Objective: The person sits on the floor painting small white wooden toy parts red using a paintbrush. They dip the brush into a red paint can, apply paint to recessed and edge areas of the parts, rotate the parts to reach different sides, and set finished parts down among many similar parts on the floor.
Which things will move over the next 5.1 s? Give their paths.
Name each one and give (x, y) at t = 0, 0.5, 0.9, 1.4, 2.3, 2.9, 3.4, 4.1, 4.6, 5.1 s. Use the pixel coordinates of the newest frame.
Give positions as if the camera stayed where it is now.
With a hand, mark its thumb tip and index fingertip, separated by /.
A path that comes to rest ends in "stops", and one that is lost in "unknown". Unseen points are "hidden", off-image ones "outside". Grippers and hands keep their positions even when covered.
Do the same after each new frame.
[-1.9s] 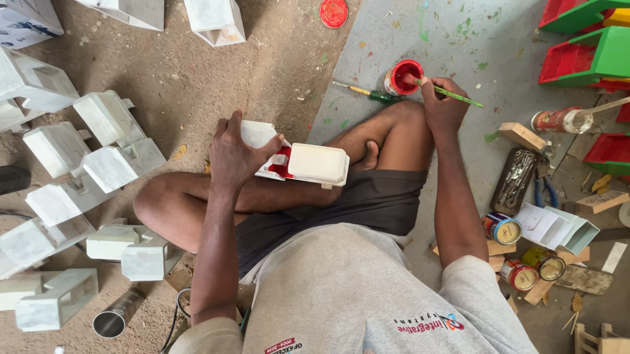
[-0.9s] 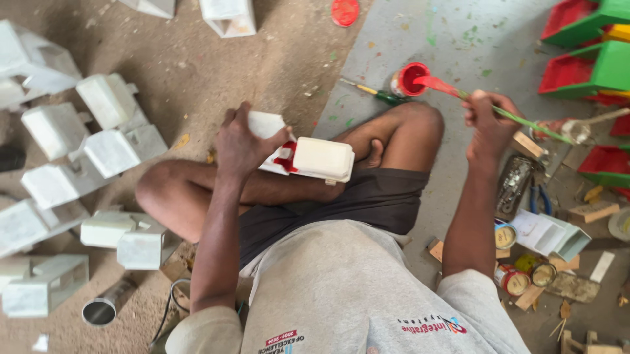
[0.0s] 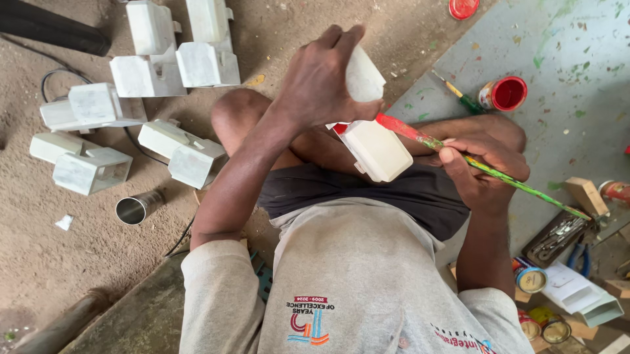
left hand: (374, 103)/(357, 27) (371, 105)/(352, 26) (371, 110)/(352, 29) (370, 104)/(350, 25) (374, 94)/(349, 30) (382, 94)/(353, 38) (382, 91)/(358, 26) (377, 80)/(358, 3) (370, 87)/(355, 9) (370, 88)/(354, 11)
right hand: (448, 147)/(453, 143) (405, 133)/(413, 130) (386, 127)/(391, 121) (372, 132)/(378, 125) (381, 127)/(388, 122) (375, 121)/(381, 114) (392, 120)/(399, 114) (383, 134)/(393, 129) (363, 145)/(372, 141) (359, 140)/(368, 137)

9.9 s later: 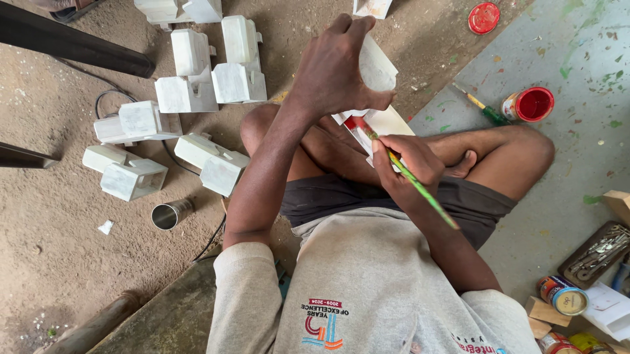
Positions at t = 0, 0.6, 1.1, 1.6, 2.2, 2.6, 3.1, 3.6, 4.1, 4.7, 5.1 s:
left hand: (385, 91)/(367, 17) (383, 90)/(367, 12) (381, 90)/(358, 13) (363, 95)/(321, 18) (354, 104)/(308, 33) (340, 102)/(290, 40) (345, 106)/(301, 51) (345, 103)/(303, 51) (345, 103)/(301, 51) (339, 99)/(293, 48) (359, 97)/(299, 48)
right hand: (379, 142)/(387, 137) (386, 138)/(393, 135) (379, 140)/(386, 139) (381, 144)/(389, 141) (371, 144)/(382, 141) (457, 195)/(463, 194) (593, 131)/(588, 135) (581, 100)/(575, 107) (589, 113)/(584, 119) (617, 122)/(613, 127) (625, 196)/(615, 206)

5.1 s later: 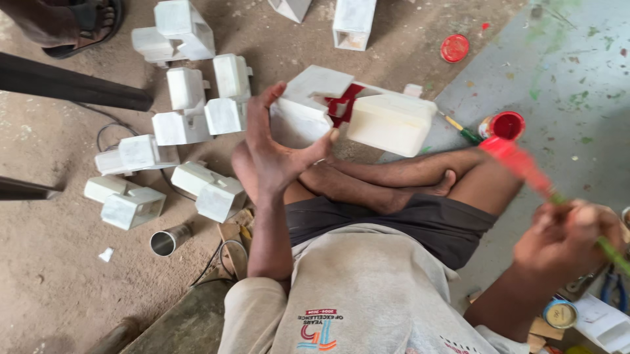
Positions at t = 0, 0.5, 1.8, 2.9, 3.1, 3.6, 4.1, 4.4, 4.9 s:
left hand: (334, 135)/(277, 93) (324, 153)/(265, 114) (315, 171)/(253, 128) stops
right hand: (584, 216)/(577, 224) (390, 201)/(400, 193) (363, 190)/(372, 183) (365, 188)/(374, 181) (358, 191)/(368, 181) (365, 188)/(373, 179) (352, 193)/(360, 183) (357, 191)/(367, 183) (359, 185)/(369, 179)

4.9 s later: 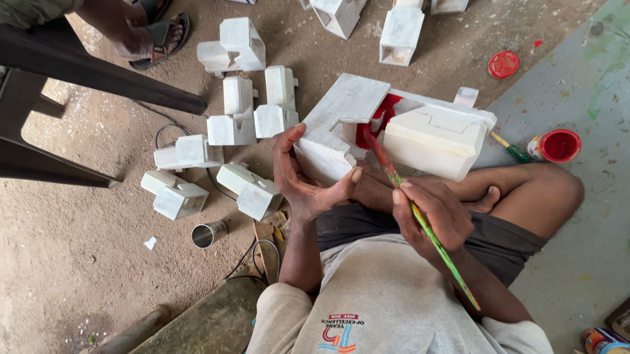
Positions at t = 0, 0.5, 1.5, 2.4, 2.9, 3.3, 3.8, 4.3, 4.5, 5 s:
right hand: (397, 188)/(408, 183) (404, 177)/(415, 174) (383, 176)/(395, 170) (383, 191)/(390, 185) (374, 194)/(380, 187) (372, 198)/(379, 189) (379, 196)/(385, 188) (375, 195)/(380, 187) (379, 195)/(384, 187) (381, 192)/(386, 183)

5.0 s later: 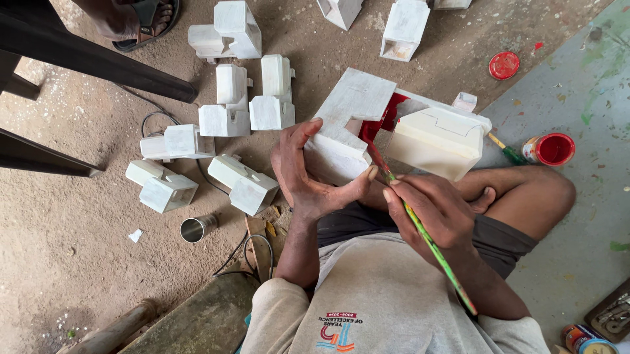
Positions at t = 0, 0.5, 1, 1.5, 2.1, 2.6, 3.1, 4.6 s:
left hand: (367, 167)/(316, 123) (369, 169)/(317, 125) (363, 174)/(312, 128) (366, 173)/(314, 126) (369, 172)/(319, 127) (367, 168)/(316, 123) (372, 169)/(319, 124) (361, 202)/(318, 150)
right hand: (390, 192)/(397, 184) (395, 192)/(405, 185) (400, 192)/(410, 184) (400, 192)/(411, 184) (392, 198)/(403, 189) (407, 203)/(417, 196) (452, 208)/(466, 206) (514, 153)/(511, 160)

